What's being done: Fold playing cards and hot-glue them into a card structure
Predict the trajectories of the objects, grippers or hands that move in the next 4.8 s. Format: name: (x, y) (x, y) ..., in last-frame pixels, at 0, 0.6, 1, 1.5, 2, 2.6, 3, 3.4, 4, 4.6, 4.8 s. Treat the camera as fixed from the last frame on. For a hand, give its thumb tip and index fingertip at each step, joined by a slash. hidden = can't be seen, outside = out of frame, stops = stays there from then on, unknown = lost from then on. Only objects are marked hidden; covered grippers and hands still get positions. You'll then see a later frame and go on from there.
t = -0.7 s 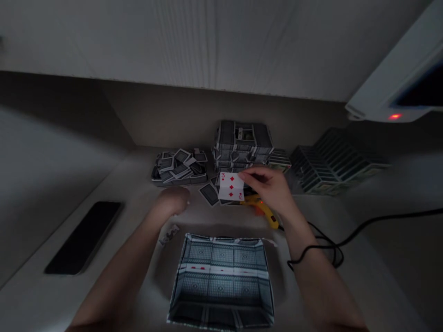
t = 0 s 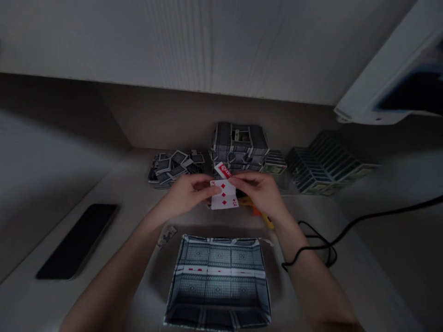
three of diamonds playing card: (224, 194) (214, 178) (216, 181) (219, 184) (220, 187) (227, 188) (220, 195) (221, 197) (223, 198) (225, 200) (226, 203)
small joker card strip: (224, 171) (235, 176) (228, 183) (230, 180) (229, 181) (241, 176) (230, 184) stops
left hand: (221, 187)/(221, 188) (208, 178)/(201, 179) (212, 178)/(210, 176) (215, 180)/(214, 178) (219, 182)/(216, 181) (214, 184)/(222, 180) (223, 186)/(222, 183) (225, 188)/(223, 192) (227, 189)/(225, 196) (228, 190)/(220, 201) (230, 193)/(219, 209)
right hand: (231, 181)/(227, 181) (238, 180)/(241, 177) (233, 184)/(238, 189) (235, 181)/(239, 187) (234, 181)/(243, 189) (238, 176)/(245, 185) (231, 182)/(233, 191) (231, 184)/(231, 194) (232, 182)/(233, 192) stops

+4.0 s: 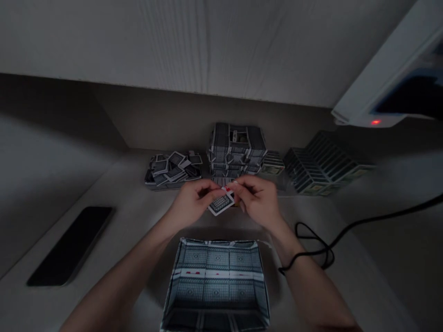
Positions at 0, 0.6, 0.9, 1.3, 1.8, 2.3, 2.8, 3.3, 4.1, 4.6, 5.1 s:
three of diamonds playing card: (221, 203) (222, 205) (223, 208) (228, 205) (185, 161) (186, 161) (196, 168) stops
small joker card strip: (227, 189) (229, 189) (228, 190) (232, 185) (186, 146) (186, 148) (203, 161) stops
left hand: (226, 191)/(223, 198) (226, 192)/(218, 203) (228, 195)/(217, 212) (229, 196)/(217, 214) (190, 171)/(190, 183) (184, 172)/(182, 174) (188, 172)/(183, 170) (211, 210)/(199, 193) (202, 191)/(196, 192) (208, 186)/(207, 175) (225, 206)/(225, 183)
right hand: (231, 184)/(231, 194) (230, 182)/(233, 194) (230, 183)/(233, 194) (233, 181)/(235, 191) (244, 174)/(239, 179) (247, 173)/(244, 180) (249, 173)/(246, 180) (247, 173)/(245, 181) (230, 188)/(229, 184) (227, 196)/(228, 195) (219, 207)/(224, 201)

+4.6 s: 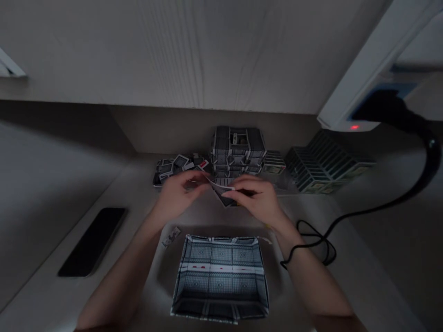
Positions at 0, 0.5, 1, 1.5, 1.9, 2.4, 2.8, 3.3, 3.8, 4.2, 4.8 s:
four of diamonds playing card: (218, 185) (217, 190) (217, 190) (219, 191) (219, 192) (219, 193) (219, 193) (220, 193) (221, 195) (220, 197) (219, 199)
left hand: (210, 187)/(208, 177) (224, 205)/(225, 184) (225, 198)/(220, 178) (218, 191)/(218, 194) (219, 190)/(219, 191) (219, 192)/(219, 195) (222, 193)/(219, 196) (223, 193)/(217, 196) (223, 193)/(217, 196) (218, 184)/(214, 193) (217, 188)/(214, 193)
right hand: (226, 196)/(227, 195) (219, 206)/(223, 201) (224, 194)/(221, 182) (224, 190)/(225, 187) (224, 189)/(225, 188) (223, 190)/(224, 190) (224, 190)/(224, 190) (224, 191)/(226, 191) (225, 192)/(226, 192) (224, 193)/(228, 193) (220, 195)/(223, 197)

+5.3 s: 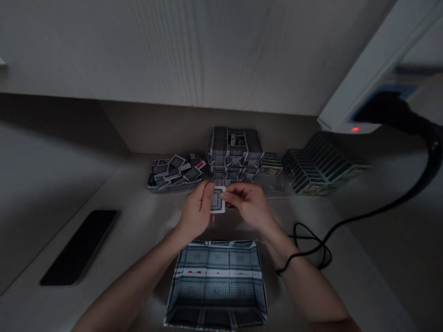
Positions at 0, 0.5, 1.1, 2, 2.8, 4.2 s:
four of diamonds playing card: (218, 200) (220, 197) (219, 197) (225, 189) (225, 192) (229, 188)
left hand: (213, 186)/(214, 198) (213, 188)/(217, 199) (214, 189)/(215, 196) (223, 192)/(217, 208) (221, 193)/(213, 210) (224, 194)/(220, 209)
right hand: (218, 195)/(223, 197) (222, 192)/(226, 195) (218, 192)/(223, 196) (231, 186)/(234, 190) (229, 188)/(235, 190) (232, 187)/(238, 187)

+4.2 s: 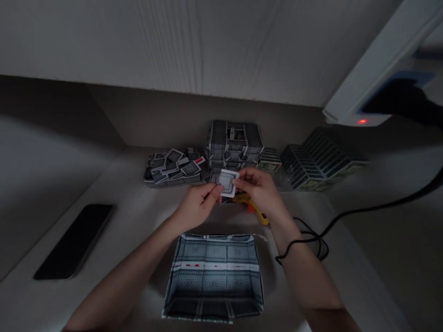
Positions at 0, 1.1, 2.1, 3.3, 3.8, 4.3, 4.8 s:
yellow hot glue gun: (251, 203) (251, 203) (252, 200) (251, 199) (277, 166) (267, 163) (254, 168)
four of diamonds playing card: (228, 183) (224, 178) (178, 164) (190, 173) (196, 172) (204, 174) (211, 179)
left hand: (222, 189)/(218, 204) (221, 191)/(221, 172) (172, 162)/(169, 167) (184, 168)/(183, 169) (190, 171)/(188, 178) (195, 174)/(192, 181) (201, 178)/(198, 185)
right hand: (231, 182)/(237, 182) (233, 187)/(233, 186) (260, 217)/(263, 219) (248, 210)/(258, 209) (267, 177)/(273, 182) (252, 181)/(270, 180) (245, 182)/(259, 179)

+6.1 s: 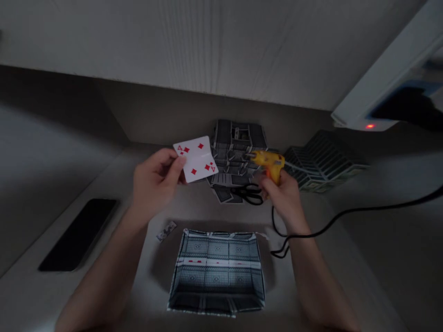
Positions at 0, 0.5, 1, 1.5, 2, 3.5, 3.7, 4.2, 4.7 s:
yellow hot glue gun: (271, 163) (307, 159) (268, 175) (291, 200) (276, 204) hidden (285, 191) (289, 198) (289, 198)
four of diamonds playing card: (196, 160) (185, 152) (183, 150) (184, 151) (183, 151) (189, 157) stops
left hand: (186, 160)/(186, 166) (176, 155)/(177, 161) (174, 154)/(174, 160) (174, 155)/(175, 158) (172, 154)/(174, 158) (179, 159)/(180, 160) stops
right hand: (260, 177)/(267, 181) (296, 180)/(290, 182) (259, 190)/(268, 195) (295, 217)/(291, 226) (281, 209)/(288, 212) unknown

